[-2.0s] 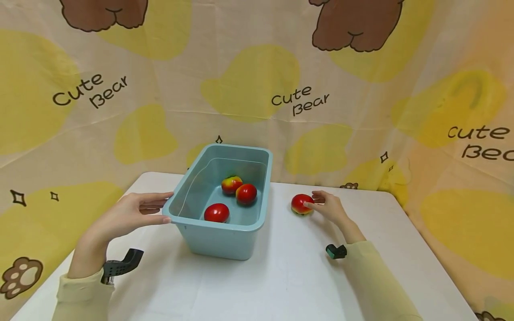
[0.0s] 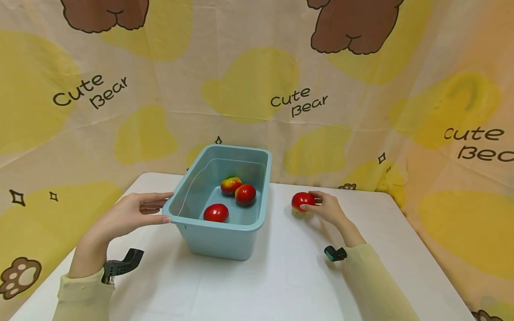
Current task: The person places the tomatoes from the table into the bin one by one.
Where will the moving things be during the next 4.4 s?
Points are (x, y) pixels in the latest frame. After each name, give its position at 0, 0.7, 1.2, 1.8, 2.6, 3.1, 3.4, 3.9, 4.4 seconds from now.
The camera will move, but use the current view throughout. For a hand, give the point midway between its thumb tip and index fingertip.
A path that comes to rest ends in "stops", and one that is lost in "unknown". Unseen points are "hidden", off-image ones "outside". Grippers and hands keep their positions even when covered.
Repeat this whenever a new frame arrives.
red tomato: (303, 202) (303, 197) (300, 194) (296, 191) (288, 186) (283, 180) (278, 176) (268, 171) (258, 169)
right hand: (302, 200) (303, 195) (299, 192) (295, 190) (288, 184) (283, 178) (277, 174) (267, 168) (256, 166)

